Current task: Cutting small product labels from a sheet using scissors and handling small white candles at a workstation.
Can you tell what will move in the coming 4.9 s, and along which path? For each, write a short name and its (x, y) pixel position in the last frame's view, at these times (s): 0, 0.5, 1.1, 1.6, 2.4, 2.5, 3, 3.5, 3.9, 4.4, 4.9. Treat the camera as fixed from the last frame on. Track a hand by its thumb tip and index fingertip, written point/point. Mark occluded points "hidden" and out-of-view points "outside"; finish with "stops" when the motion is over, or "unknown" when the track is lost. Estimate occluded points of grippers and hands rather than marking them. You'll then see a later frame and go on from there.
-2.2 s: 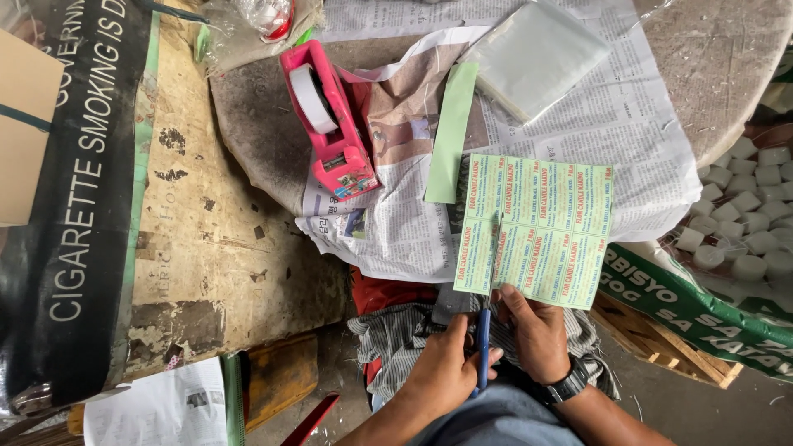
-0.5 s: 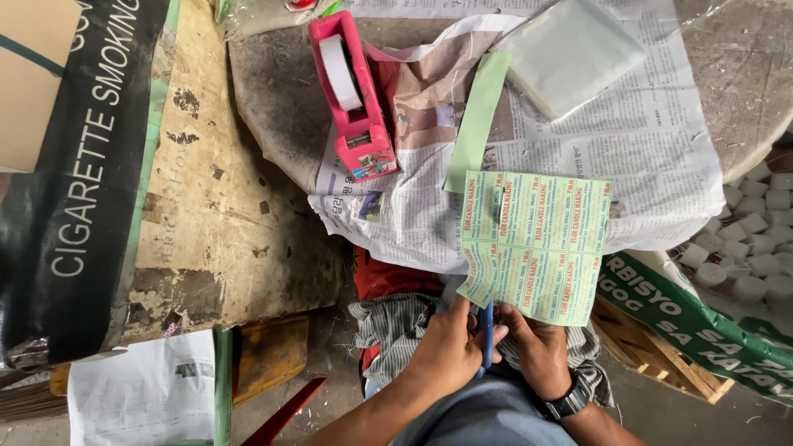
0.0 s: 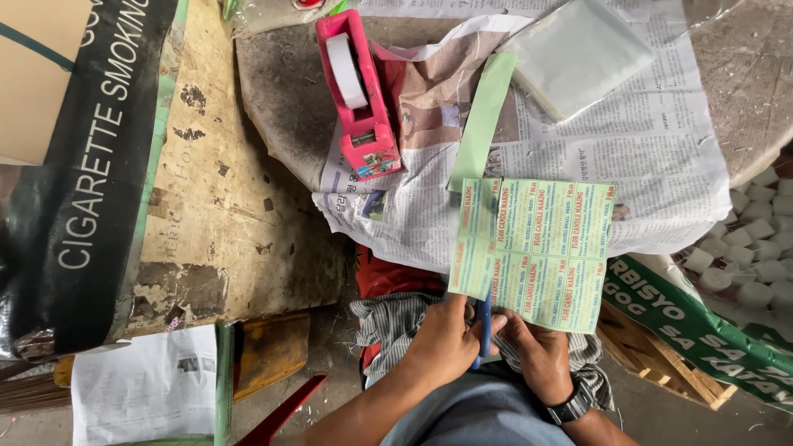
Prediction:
blue-handled scissors: (487, 301) (487, 301) (486, 256) (470, 324) (520, 304) stops
green printed label sheet: (533, 253) (533, 254) (571, 247) (591, 226) (579, 218) (580, 218) (578, 217) (576, 217) (577, 216) (575, 214) (569, 216)
left hand: (505, 322)/(488, 281) (505, 321)/(488, 277) (486, 307)/(480, 283) (465, 390)/(452, 345) (525, 367)/(499, 328) (527, 366)/(501, 327) (529, 366)/(500, 329) (524, 362)/(499, 326) (520, 358)/(495, 328) (520, 358)/(499, 330) (526, 354)/(498, 328)
right hand: (510, 318)/(504, 300) (509, 320)/(503, 304) (563, 298)/(542, 327) (569, 280)/(545, 293) (546, 275)/(538, 290) (546, 276)/(540, 289) (548, 275)/(541, 294) (545, 273)/(540, 275) (544, 273)/(551, 251) (541, 271)/(540, 270) (539, 276)/(531, 291)

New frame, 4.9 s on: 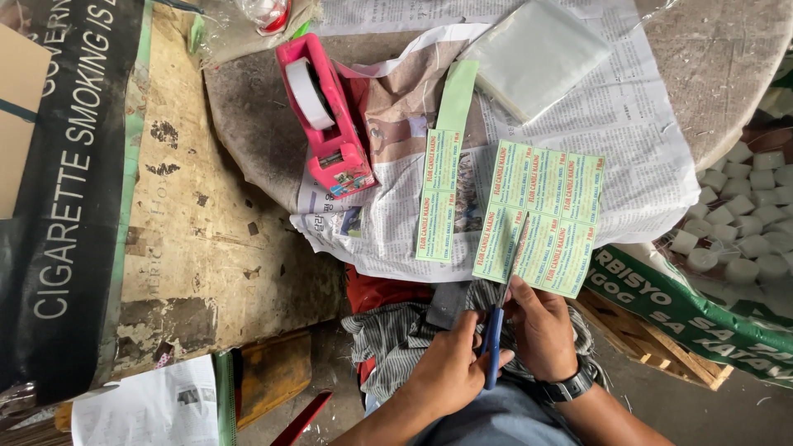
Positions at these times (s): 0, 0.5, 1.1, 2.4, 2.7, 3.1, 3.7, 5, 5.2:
green printed label sheet: (540, 217) (538, 218) (536, 224) (540, 235) (535, 239) (535, 239) (539, 248) stops
left hand: (511, 359)/(483, 334) (510, 358)/(487, 331) (511, 353)/(490, 335) (508, 349)/(482, 328) (507, 349)/(486, 302) (507, 348)/(488, 304) (513, 338)/(486, 326) (510, 329)/(480, 321) (510, 329)/(482, 321)
right hand: (518, 279)/(512, 294) (517, 281)/(514, 300) (512, 288)/(505, 293) (507, 304)/(496, 304) (508, 309)/(497, 296) (509, 310)/(501, 290) (507, 322)/(500, 304) (519, 326)/(508, 308) (520, 327)/(509, 309)

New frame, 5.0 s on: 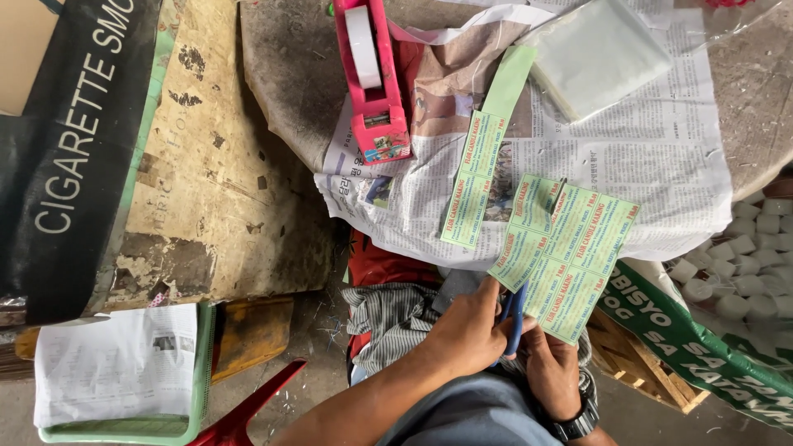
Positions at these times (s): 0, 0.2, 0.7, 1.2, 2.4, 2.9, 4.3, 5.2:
blue-handled scissors: (520, 291) (520, 289) (503, 244) (481, 277) (506, 301) (508, 301) stops
green printed label sheet: (567, 253) (567, 253) (570, 259) (579, 229) (578, 207) (582, 209) (579, 208) (575, 215)
green label strip: hidden hidden (497, 173) (482, 161) stops
left hand: (536, 323)/(503, 311) (537, 324)/(504, 311) (513, 289)/(495, 268) (476, 337)/(473, 307) (502, 360)/(480, 315) (504, 355)/(484, 313) (501, 353)/(485, 314) (510, 349)/(494, 313)
right hand: (531, 323)/(521, 305) (532, 324)/(521, 305) (534, 317)/(514, 316) (553, 296)/(532, 298) (551, 270)/(546, 264) (553, 271)/(549, 266) (551, 272)/(545, 264) (545, 279)/(539, 281)

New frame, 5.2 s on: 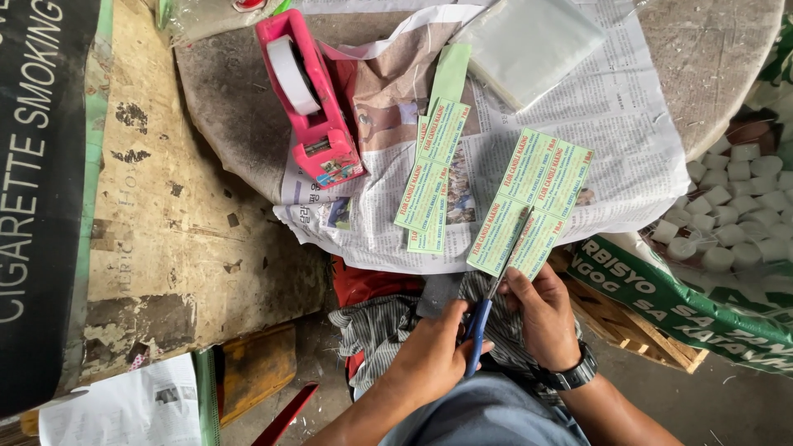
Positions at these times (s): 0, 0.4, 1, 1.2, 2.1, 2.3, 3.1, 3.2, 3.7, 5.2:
blue-handled scissors: (488, 300) (491, 295) (490, 293) (494, 293) (490, 301) (488, 300) (489, 306) (489, 307) (487, 311) (480, 318)
green printed label sheet: (532, 203) (527, 211) (532, 220) (534, 226) (527, 222) (523, 223) (526, 229) (530, 231) (524, 234) (517, 243)
left hand: (491, 349)/(471, 315) (496, 348)/(473, 321) (497, 345)/(469, 311) (498, 348)/(470, 312) (497, 353)/(472, 292) (495, 352)/(470, 287) (498, 356)/(476, 290) (499, 359)/(478, 291) (499, 357)/(472, 312) (495, 356)/(469, 292)
right hand: (514, 272)/(509, 275) (508, 280)/(505, 284) (511, 283)/(504, 287) (526, 273)/(519, 248) (527, 256)/(517, 236) (522, 257)/(512, 240) (538, 251)/(533, 226) (543, 245)/(538, 224) (535, 247)/(528, 219) (526, 244)/(523, 218)

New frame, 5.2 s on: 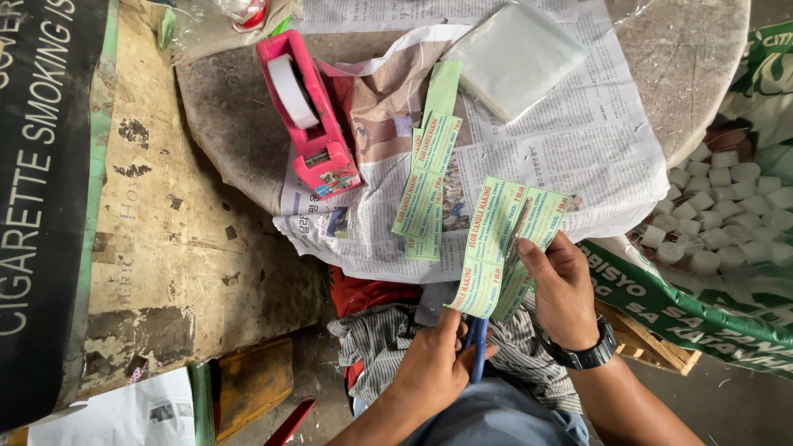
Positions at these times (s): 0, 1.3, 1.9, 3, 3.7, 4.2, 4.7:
blue-handled scissors: (481, 318) (480, 321) (482, 308) (447, 296) (452, 292) (460, 295) (474, 282)
green printed label sheet: (514, 244) (483, 252) (481, 252) (554, 210) (507, 190) (525, 190) (500, 221)
left hand: (496, 355)/(469, 293) (495, 345)/(467, 300) (495, 339)/(467, 307) (447, 350)/(448, 330) (452, 356)/(439, 311) (459, 361)/(442, 313) (478, 353)/(450, 288)
right hand: (523, 244)/(519, 220) (503, 252)/(496, 225) (503, 251)/(495, 234) (539, 184)/(543, 179) (527, 197)/(546, 180) (538, 193)/(554, 207) (532, 226)/(519, 229)

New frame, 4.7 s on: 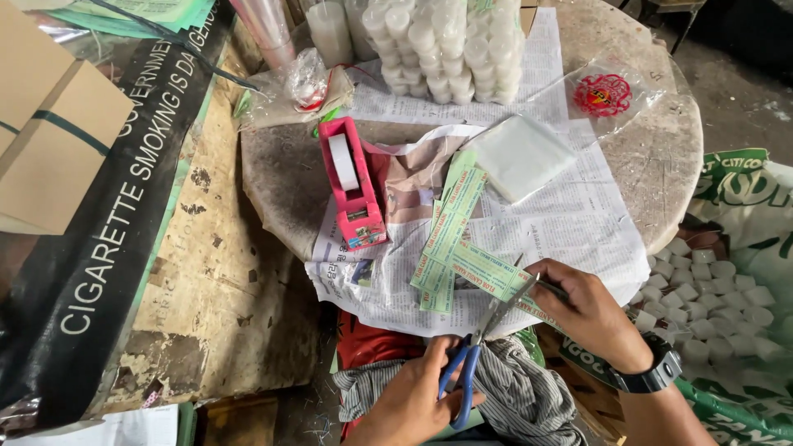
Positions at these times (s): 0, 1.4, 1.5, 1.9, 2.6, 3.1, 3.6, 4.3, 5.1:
blue-handled scissors: (480, 337) (477, 334) (477, 335) (478, 326) (519, 306) (427, 315) (385, 309) (455, 322) (469, 337)
green printed label sheet: (506, 281) (505, 290) (505, 290) (535, 283) (528, 237) (528, 237) (528, 237) (528, 237) hidden
green label strip: (455, 219) (455, 219) (455, 219) (455, 219) (455, 219) (455, 219) (455, 219) (504, 253) (511, 232)
small green label: hidden hidden hidden (474, 266) (474, 266) (482, 246) (490, 237) (498, 227) hidden
left hand: (481, 405)/(458, 341) (480, 392)/(458, 348) (479, 391)/(458, 348) (468, 378)/(464, 348) (513, 344)/(515, 337) (414, 371)/(436, 340) (371, 342)/(396, 324) (448, 376)/(448, 343) (466, 400)/(448, 335)
right hand: (532, 291)/(521, 293) (523, 294)/(518, 295) (523, 294)/(516, 293) (524, 275)/(516, 267) (578, 195)/(570, 187) (501, 256)/(506, 228) (466, 184)/(486, 166) (558, 249)/(563, 221) (526, 244)/(533, 240)

